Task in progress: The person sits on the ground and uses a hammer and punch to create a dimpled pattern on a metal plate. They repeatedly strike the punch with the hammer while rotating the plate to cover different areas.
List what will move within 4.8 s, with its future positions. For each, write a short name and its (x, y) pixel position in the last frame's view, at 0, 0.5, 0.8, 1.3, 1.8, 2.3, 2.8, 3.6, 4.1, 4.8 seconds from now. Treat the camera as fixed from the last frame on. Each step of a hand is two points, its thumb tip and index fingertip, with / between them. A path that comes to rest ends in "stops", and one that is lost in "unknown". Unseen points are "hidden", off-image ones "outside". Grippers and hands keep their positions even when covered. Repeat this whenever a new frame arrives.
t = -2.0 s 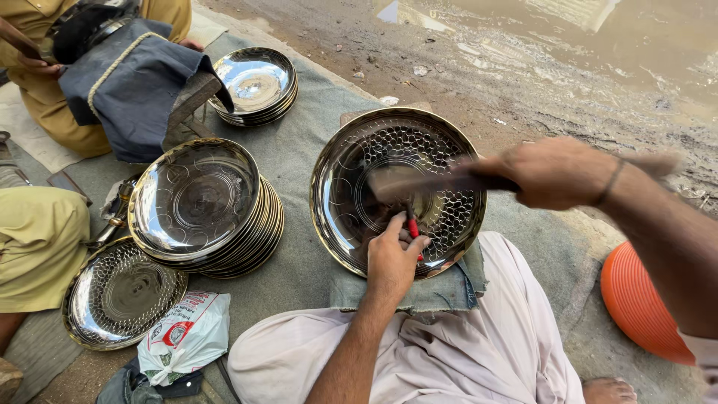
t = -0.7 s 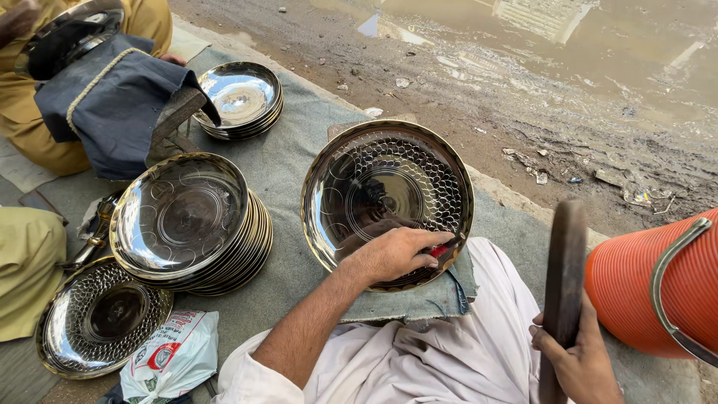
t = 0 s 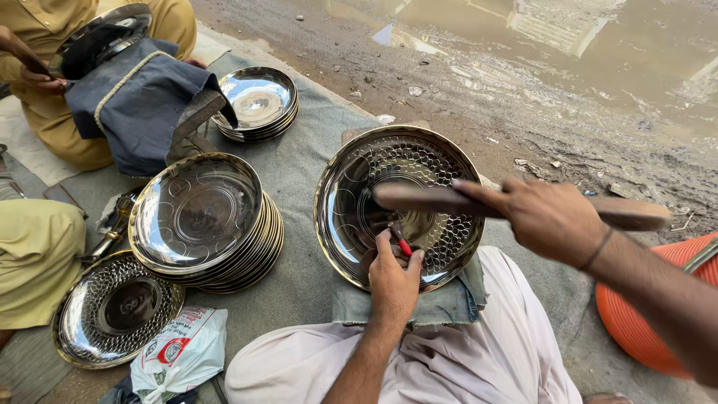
dark wooden mallet stick: (516, 205) (479, 176) (540, 245) (542, 308) (545, 284) (506, 225) (520, 212) (560, 300) (545, 278) (553, 231)
red-handled metal punch: (403, 245) (420, 236) (444, 240) (456, 263) (449, 252) (413, 236) (427, 232) (454, 250) (448, 247) (425, 230)
left hand: (421, 254)/(397, 233) (433, 253)/(415, 224) (447, 261)/(444, 224) (446, 279)/(466, 256) (446, 266)/(459, 237) (427, 248)/(411, 221) (433, 249)/(424, 216) (448, 266)/(467, 236) (444, 261)/(456, 232) (431, 244)/(422, 216)
right hand: (515, 205)/(461, 183) (505, 205)/(470, 160) (567, 280)/(534, 214) (552, 351)/(568, 295) (559, 330)/(561, 273) (533, 242)/(497, 198) (547, 235)/(510, 191) (543, 347)/(576, 306) (545, 318)/(565, 264) (568, 250)/(532, 205)

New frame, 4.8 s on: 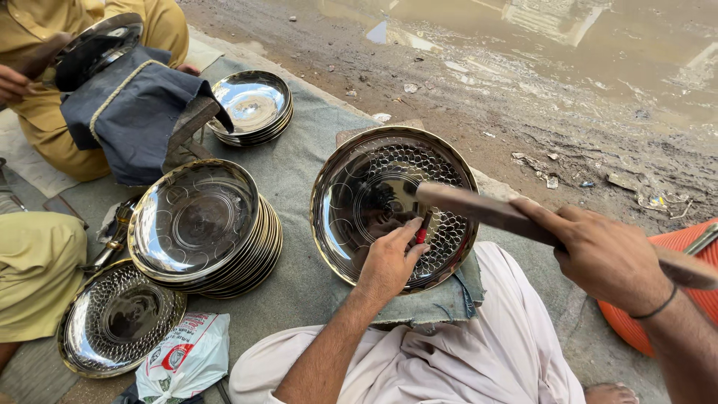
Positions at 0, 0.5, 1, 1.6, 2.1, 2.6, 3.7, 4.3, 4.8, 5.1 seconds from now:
dark wooden mallet stick: (550, 231) (568, 288) (559, 284) (526, 229) (509, 194) (521, 200) (521, 269) (517, 221) (527, 297) (515, 272)
red-handled metal punch: (422, 232) (441, 246) (444, 254) (393, 234) (395, 234) (414, 229) (430, 235) (384, 228) (422, 251) (419, 255)
left hand: (428, 246)/(418, 218) (437, 262)/(452, 232) (434, 263)/(459, 244) (405, 243)/(390, 220) (408, 240)/(392, 223) (420, 240)/(409, 214) (424, 249)/(440, 223) (396, 235)/(381, 217) (417, 264)/(436, 237) (414, 267)/(429, 241)
right hand: (564, 250)/(528, 205) (558, 337)/(587, 293) (540, 327)/(578, 281) (535, 232)/(501, 207) (500, 189)/(452, 177) (555, 226)/(528, 181) (533, 318)/(542, 258) (529, 234)/(479, 204) (516, 351)/(536, 297) (523, 321)/(535, 260)

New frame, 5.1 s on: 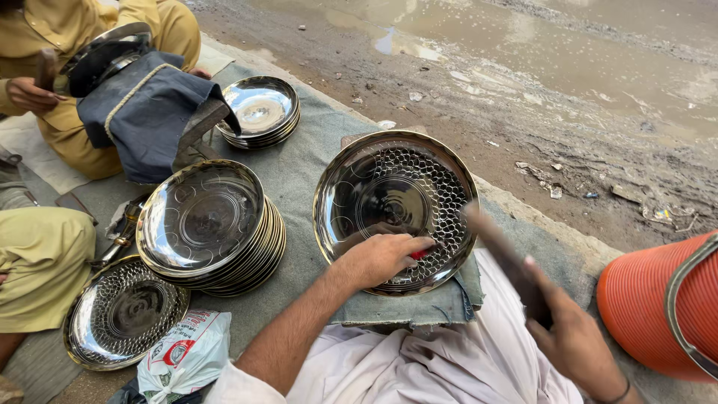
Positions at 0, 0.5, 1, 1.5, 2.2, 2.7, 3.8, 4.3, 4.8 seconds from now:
dark wooden mallet stick: (516, 273) (463, 210) (526, 312) (507, 241) (484, 185) (458, 174) (507, 328) (552, 299) (491, 317)
red-handled metal punch: (420, 254) (385, 240) (431, 263) (413, 241) (384, 242) (394, 239) (423, 276) (421, 258) (423, 282)
left hand: (414, 265)/(430, 240) (397, 248)/(380, 229) (419, 261)/(446, 258) (412, 254)/(415, 224) (397, 252)/(380, 230) (404, 252)/(388, 222) (408, 289)/(434, 274) (419, 276)/(437, 248) (409, 294)/(436, 280)
right hand: (523, 321)/(535, 261) (485, 227)/(436, 190) (522, 360)/(552, 314) (527, 283)/(520, 226) (469, 188)/(426, 170) (494, 208)/(460, 161) (515, 355)/(534, 318) (529, 338)/(568, 300) (512, 354)/(521, 316)

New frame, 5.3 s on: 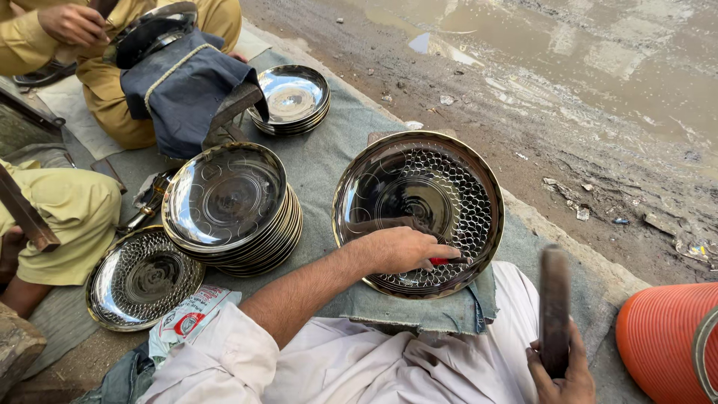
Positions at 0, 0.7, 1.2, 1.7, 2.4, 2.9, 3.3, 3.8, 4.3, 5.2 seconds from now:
dark wooden mallet stick: (554, 314) (537, 241) (488, 196) (498, 182) (520, 310) (532, 232) (450, 196) (452, 174) (487, 183) (545, 322)
red-handled metal punch: (440, 260) (413, 239) (391, 239) (394, 236) (441, 259) (390, 246) (393, 245) (408, 241) (413, 236) (434, 245)
left hand: (430, 273)/(459, 255) (419, 253)/(413, 221) (405, 246)/(387, 225) (406, 244)/(391, 222) (435, 272)/(459, 251) (405, 252)/(384, 234) (408, 249)/(388, 235) (420, 253)/(404, 227) (422, 248)/(410, 218) (430, 263)/(449, 234)
right hand: (533, 353)/(576, 316) (543, 248)/(515, 204) (501, 204)/(458, 177) (486, 197)/(442, 163) (534, 367)/(544, 307) (518, 229)/(478, 209) (433, 202)/(394, 181) (477, 210)/(444, 147) (512, 230)/(490, 164) (536, 370)/(565, 326)

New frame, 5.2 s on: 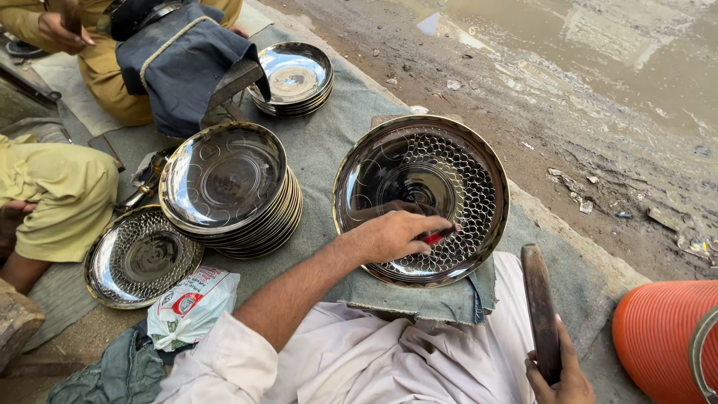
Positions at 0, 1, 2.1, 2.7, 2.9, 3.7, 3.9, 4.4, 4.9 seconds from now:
dark wooden mallet stick: (542, 316) (573, 240) (463, 218) (518, 312) (560, 345) (633, 340) (591, 261) (539, 280) (553, 311)
red-handled metal punch: (434, 237) (426, 233) (391, 239) (432, 259) (421, 226) (435, 219) (435, 216) (458, 231) (463, 225)
shiny partly dimpled metal plate: (421, 200) (423, 202) (419, 207) (418, 206) (421, 208) (420, 207) (422, 205) (426, 208) (438, 203)
left hand: (429, 254)/(450, 226) (425, 247)/(434, 216) (404, 247)/(390, 222) (422, 271)/(443, 251) (419, 242)/(421, 211) (439, 235)/(438, 204) (439, 232)/(437, 202) (448, 248)/(472, 218) (461, 241)/(484, 212)
right hand: (529, 363)/(561, 321) (538, 277)/(568, 240) (484, 246)/(458, 181) (508, 368)/(539, 314) (535, 401)/(574, 351) (596, 371)/(655, 313) (561, 310)/(609, 239) (559, 341)/(569, 275) (550, 356)/(580, 316)

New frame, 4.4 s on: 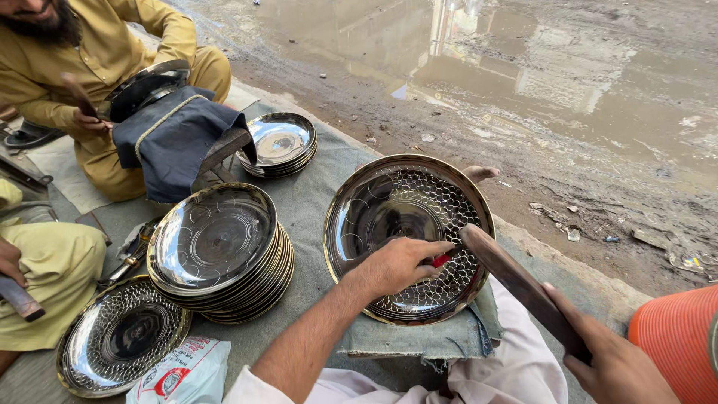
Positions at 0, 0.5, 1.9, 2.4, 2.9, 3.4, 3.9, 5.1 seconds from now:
dark wooden mallet stick: (533, 301) (556, 334) (520, 239) (549, 344) (552, 306) (512, 296) (483, 220) (529, 325)
red-handled metal punch: (442, 258) (446, 251) (420, 253) (437, 290) (427, 262) (427, 268) (390, 254) (426, 282)
left hand: (436, 276)/(453, 243) (447, 267)/(463, 235) (422, 268)/(418, 234) (423, 299)/(451, 287) (423, 275)/(444, 247) (422, 279)/(441, 255) (401, 266)/(386, 243) (420, 299)/(446, 278)
right hand: (567, 364)/(559, 291) (564, 385)/(583, 335) (555, 305)/(536, 230) (545, 380)/(552, 339) (546, 364)/(573, 309) (537, 348)/(543, 287) (532, 254)/(487, 209) (535, 376)/(538, 324)

